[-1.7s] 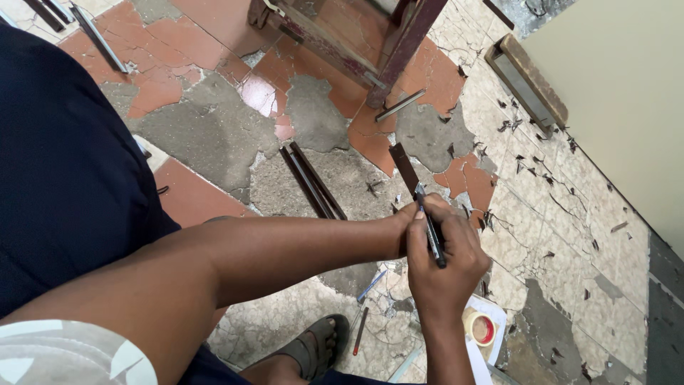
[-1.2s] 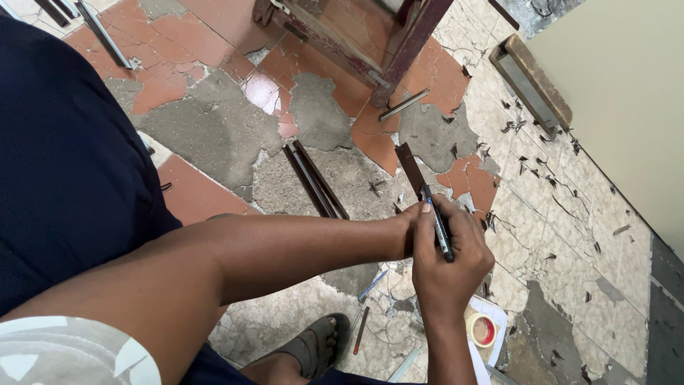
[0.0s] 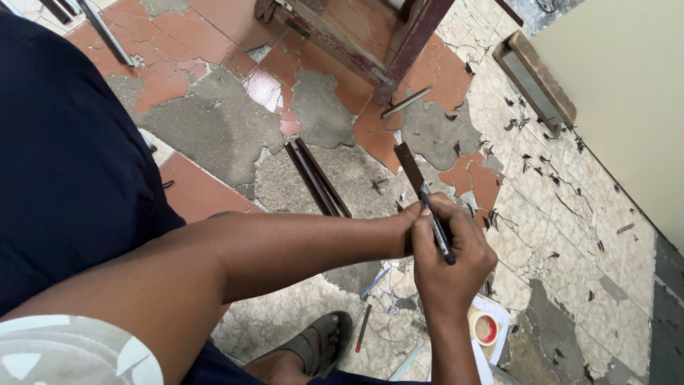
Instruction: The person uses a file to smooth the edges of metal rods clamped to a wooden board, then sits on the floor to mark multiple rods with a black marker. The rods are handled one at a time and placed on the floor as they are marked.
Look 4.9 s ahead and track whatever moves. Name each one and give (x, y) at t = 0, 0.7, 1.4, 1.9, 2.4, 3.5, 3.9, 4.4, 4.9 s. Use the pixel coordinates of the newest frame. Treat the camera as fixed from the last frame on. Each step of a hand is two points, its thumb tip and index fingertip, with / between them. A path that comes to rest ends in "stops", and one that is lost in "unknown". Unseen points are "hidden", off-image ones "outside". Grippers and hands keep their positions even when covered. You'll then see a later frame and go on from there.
black marker pen: (439, 230) (482, 237) (498, 239) (550, 258) (548, 256) (528, 271) (496, 289) (522, 275) (561, 273)
long brown metal rod: (414, 178) (462, 158) (433, 178) (426, 165) (312, 124) (340, 186) (351, 198) stops
short brown rod with silver mitred tip: hidden (470, 205) (488, 188) (569, 196) (561, 199) (550, 228) (549, 281) (541, 230) (574, 212)
long brown metal rod: (406, 102) (406, 102) (406, 102) (406, 102) (406, 102) (406, 102) (406, 102) (398, 111) (424, 146)
left hand: (458, 194)/(456, 202) (463, 178)/(479, 154) (435, 169)/(438, 168) (437, 153)/(438, 162) (309, 117)/(309, 116) (338, 161)/(327, 157) (409, 126)/(407, 113) (417, 111)/(406, 111) (431, 182)/(441, 178)
right hand: (427, 217)/(432, 205) (471, 228)/(483, 219) (475, 224)/(483, 214) (530, 230)/(535, 222) (525, 227)/(530, 221) (512, 250)/(510, 249) (482, 288)/(486, 292) (510, 256)/(507, 255) (545, 245)/(542, 235)

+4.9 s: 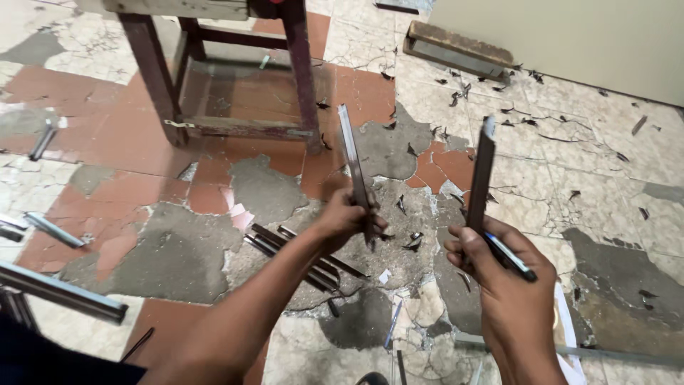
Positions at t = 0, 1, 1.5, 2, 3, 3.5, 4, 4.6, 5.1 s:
black marker pen: (504, 253) (425, 258) (377, 259) (411, 229) (474, 242) (467, 245) (446, 251) (439, 251) (397, 266)
short brown rod with silver mitred tip: (481, 184) (384, 208) (333, 209) (360, 201) (377, 226) (379, 226) (371, 235) (392, 212) (343, 204)
long brown metal rod: (356, 176) (339, 186) (326, 189) (350, 192) (355, 222) (350, 222) (350, 227) (378, 185) (362, 203)
left hand: (367, 211)/(373, 203) (325, 189)/(335, 179) (329, 183)/(335, 194) (304, 188)/(276, 164) (361, 218)/(361, 224) (368, 217)/(359, 232) (374, 224)/(370, 237) (304, 183)/(270, 146) (344, 196)/(347, 189)
right hand: (470, 233)/(470, 221) (390, 258)/(393, 239) (353, 252)/(362, 228) (399, 238)/(399, 218) (462, 234)/(456, 222) (452, 237)/(444, 224) (411, 259)/(422, 234) (416, 248)/(425, 233) (366, 268)/(376, 247)

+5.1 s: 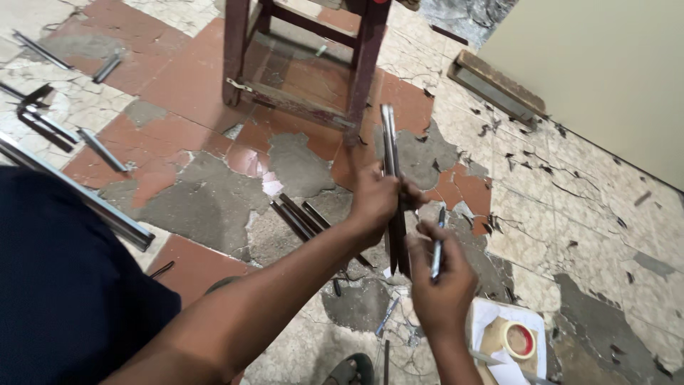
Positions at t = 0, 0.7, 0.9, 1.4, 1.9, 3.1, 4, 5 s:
black marker pen: (438, 245) (428, 233) (430, 223) (443, 208) (452, 206) (464, 237) (503, 241) (411, 230)
short brown rod with silver mitred tip: (392, 187) (405, 194) (410, 190) (426, 191) (434, 186) (362, 116) (383, 194) (373, 186)
long brown metal rod: (400, 195) (398, 204) (413, 211) (436, 218) (444, 219) (438, 187) (412, 205) (365, 166)
left hand: (395, 181)/(399, 175) (396, 167)/(395, 172) (404, 170)/(402, 177) (414, 167)/(409, 171) (429, 155)/(420, 165) (373, 114)/(370, 126) (421, 209)/(422, 197) (354, 143)/(361, 147)
right hand: (411, 241)/(421, 227) (415, 216)/(421, 211) (418, 205)/(422, 203) (437, 190)/(435, 192) (445, 185)/(442, 197) (445, 227)/(450, 221) (481, 220)/(478, 224) (396, 226)/(405, 207)

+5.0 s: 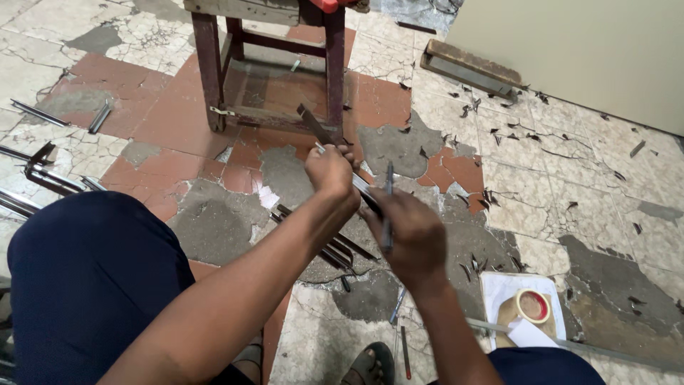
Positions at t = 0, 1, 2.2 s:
black marker pen: (387, 209) (412, 203) (489, 199)
short brown rod with silver mitred tip: (351, 178) (378, 196) (390, 182)
long brown metal rod: (340, 160) (367, 185) (371, 183)
left hand: (330, 143)/(336, 145) (386, 197)/(393, 185) (376, 178)/(374, 185)
right hand: (373, 208)/(378, 189) (405, 210)/(401, 196) (467, 192)/(469, 181)

